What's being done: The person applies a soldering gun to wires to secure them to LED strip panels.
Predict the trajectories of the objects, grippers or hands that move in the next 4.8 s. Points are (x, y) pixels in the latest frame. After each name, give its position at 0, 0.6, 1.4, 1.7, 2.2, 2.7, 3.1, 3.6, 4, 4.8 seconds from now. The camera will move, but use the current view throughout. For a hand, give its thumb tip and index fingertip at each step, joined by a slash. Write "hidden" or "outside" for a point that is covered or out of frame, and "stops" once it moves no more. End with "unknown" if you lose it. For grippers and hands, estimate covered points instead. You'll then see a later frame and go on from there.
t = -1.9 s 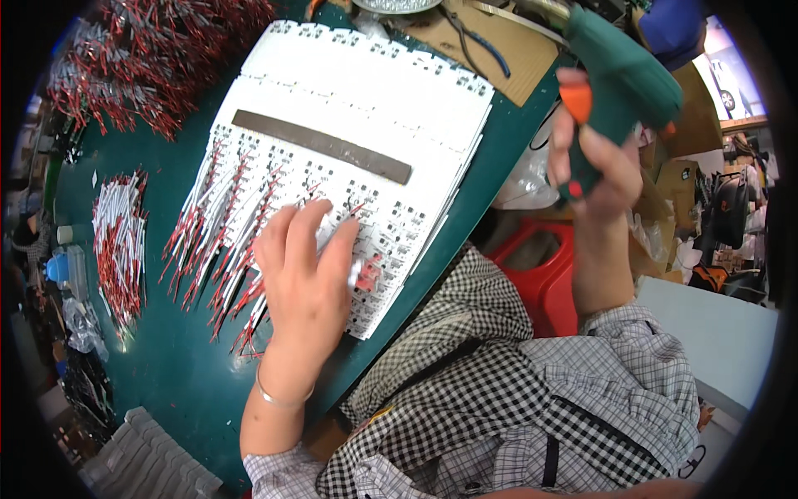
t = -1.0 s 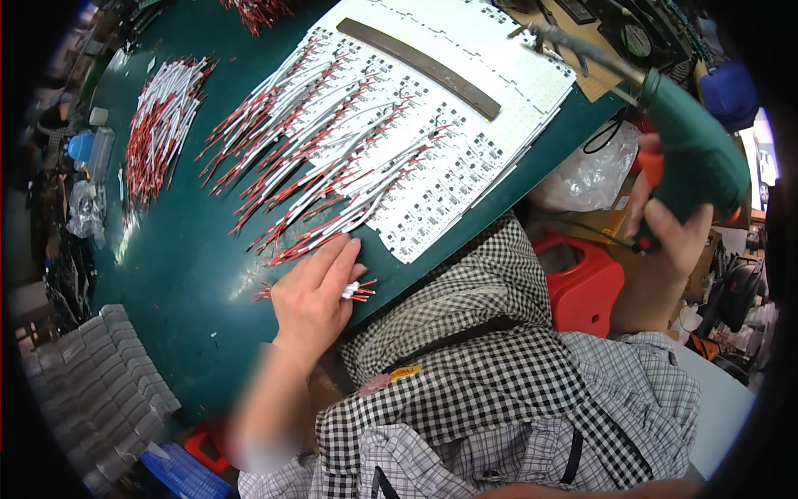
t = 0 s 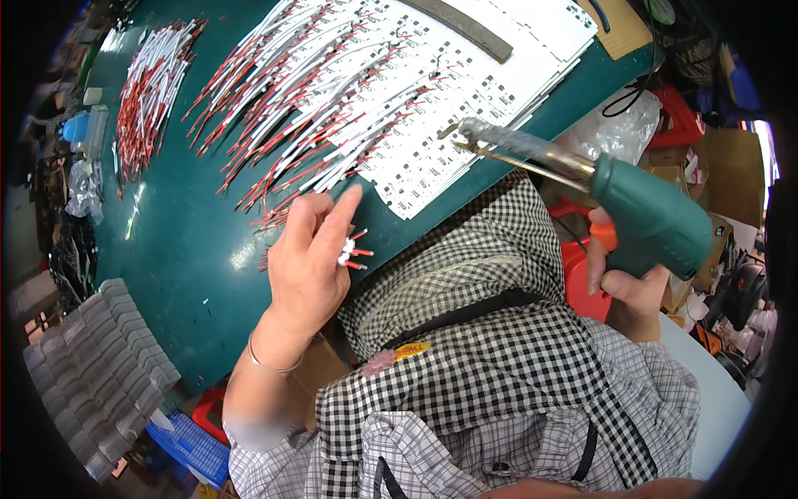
green soldering gun: (646, 212) (606, 238) (576, 232) (574, 231) (570, 231) (559, 233) (583, 223) (586, 232) (578, 248) (568, 253)
small bunch of red and white wires: (345, 252) (375, 240) (386, 239) (385, 237) (384, 242) (381, 244) (383, 242) (383, 230) (385, 237) (389, 234)
left hand: (330, 225)/(353, 191) (357, 223)/(377, 203) (364, 225)/(384, 202) (363, 225)/(383, 200) (360, 227)/(383, 200) (359, 227)/(385, 200) (363, 222)/(385, 199) (357, 219)/(384, 200) (366, 222)/(391, 205) (368, 218)/(392, 203)
right hand: (603, 282)/(609, 201) (574, 310)/(567, 240) (548, 293)/(546, 276) (546, 293)/(540, 269) (545, 297)/(528, 245) (535, 291)/(525, 264) (545, 300)/(534, 244) (558, 302)/(546, 242) (549, 306)/(540, 267) (536, 309)/(532, 292)

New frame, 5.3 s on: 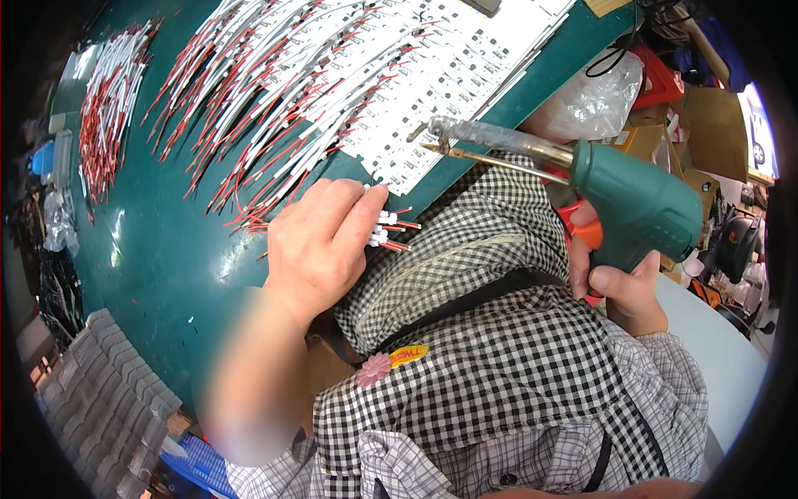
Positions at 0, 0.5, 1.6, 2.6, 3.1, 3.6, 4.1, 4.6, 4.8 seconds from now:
green soldering gun: (632, 200) (634, 175) (586, 197) (583, 196) (615, 181) (604, 210) (592, 223) (590, 231) (601, 229)
small bunch of red and white wires: (380, 230) (336, 236) (368, 214) (374, 217) (376, 216) (372, 215) (379, 216) (382, 217) (385, 220)
left hand: (355, 216)/(377, 189) (335, 219)/(340, 181) (340, 212)/(377, 167) (342, 209)/(377, 169) (343, 209)/(379, 170) (350, 201)/(389, 176) (356, 201)/(390, 177) stops
right hand: (586, 282)/(574, 213) (600, 260)/(592, 178) (565, 266)/(546, 224) (564, 272)/(543, 225) (591, 255)/(568, 190) (584, 280)/(563, 222) (566, 286)/(548, 240) (560, 296)/(556, 274) (566, 297)/(563, 268)

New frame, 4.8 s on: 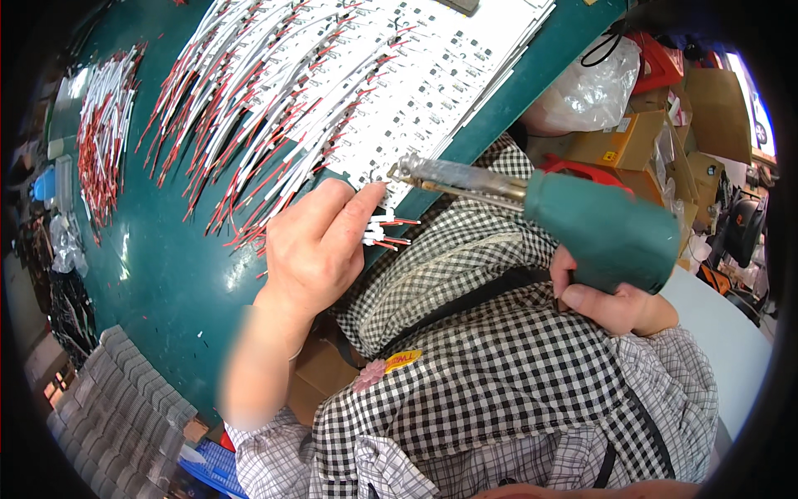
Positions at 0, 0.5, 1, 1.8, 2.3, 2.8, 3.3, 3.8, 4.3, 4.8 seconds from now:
green soldering gun: (598, 228) (629, 208) (717, 119) hidden (618, 162) (618, 165) (659, 157) (657, 181) (636, 190) (609, 196)
small bunch of red and white wires: (375, 230) (381, 230) (336, 233) (319, 214) (315, 221) (320, 218) (334, 226) (382, 254) (378, 235) (379, 235)
left hand: (349, 212)/(376, 187) (353, 220)/(380, 191) (312, 201)/(336, 160) (297, 210)/(314, 165) (298, 214)/(310, 177) (292, 217)/(313, 179) (306, 224)/(332, 184) (357, 234)/(373, 206) (351, 218)/(378, 183) (350, 222)/(376, 177)
right hand: (563, 300)/(559, 269) (584, 289)/(569, 221) (697, 190)/(660, 104) (716, 179)/(681, 62) (608, 256)/(593, 163) (607, 257)/(594, 168) (630, 259)/(622, 155) (615, 265)/(607, 177) (601, 277)/(587, 189) (581, 276)/(560, 215)

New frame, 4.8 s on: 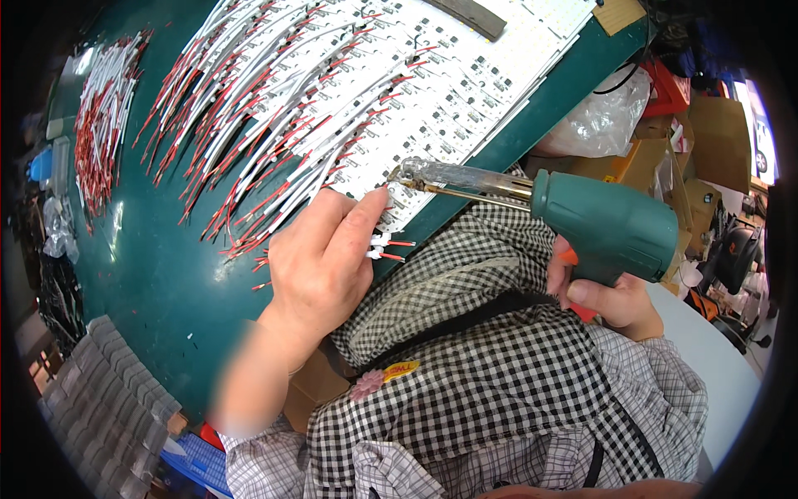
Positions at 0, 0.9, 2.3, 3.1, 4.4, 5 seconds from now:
green soldering gun: (602, 222) (609, 223) (599, 254) (650, 213) (619, 226) (605, 221)
small bunch of red and white wires: (378, 246) (381, 247) (383, 239) (372, 229) (387, 223) (389, 231)
left hand: (348, 230)/(379, 190) (350, 234)/(380, 191) (362, 219)/(389, 197) (381, 220)/(385, 198) (363, 206)/(389, 180) (367, 205)/(390, 177)
right hand: (570, 296)/(553, 236) (571, 295)/(559, 232) (559, 318)/(554, 276) (606, 297)/(607, 205) (578, 299)/(564, 236) (567, 290)/(557, 228)

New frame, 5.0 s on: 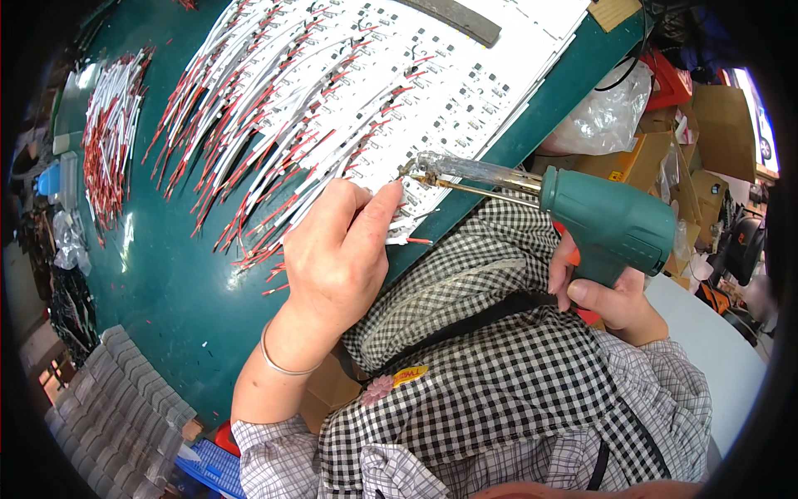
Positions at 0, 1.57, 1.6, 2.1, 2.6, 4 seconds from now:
green soldering gun: (606, 218) (607, 254) (607, 256) (659, 213) (654, 207) (614, 218)
small bunch of red and white wires: (394, 237) (399, 230) (399, 231) (402, 228) (384, 200) (395, 214)
left hand: (372, 213)/(392, 186) (372, 218)/(402, 192) (373, 219)/(402, 193) (363, 220)/(401, 193) (355, 200)/(386, 166) (356, 215)/(404, 174)
right hand: (571, 289)/(560, 227) (568, 313)/(560, 269) (567, 317)/(559, 272) (614, 290)/(607, 211) (618, 287)/(610, 200) (579, 291)/(567, 231)

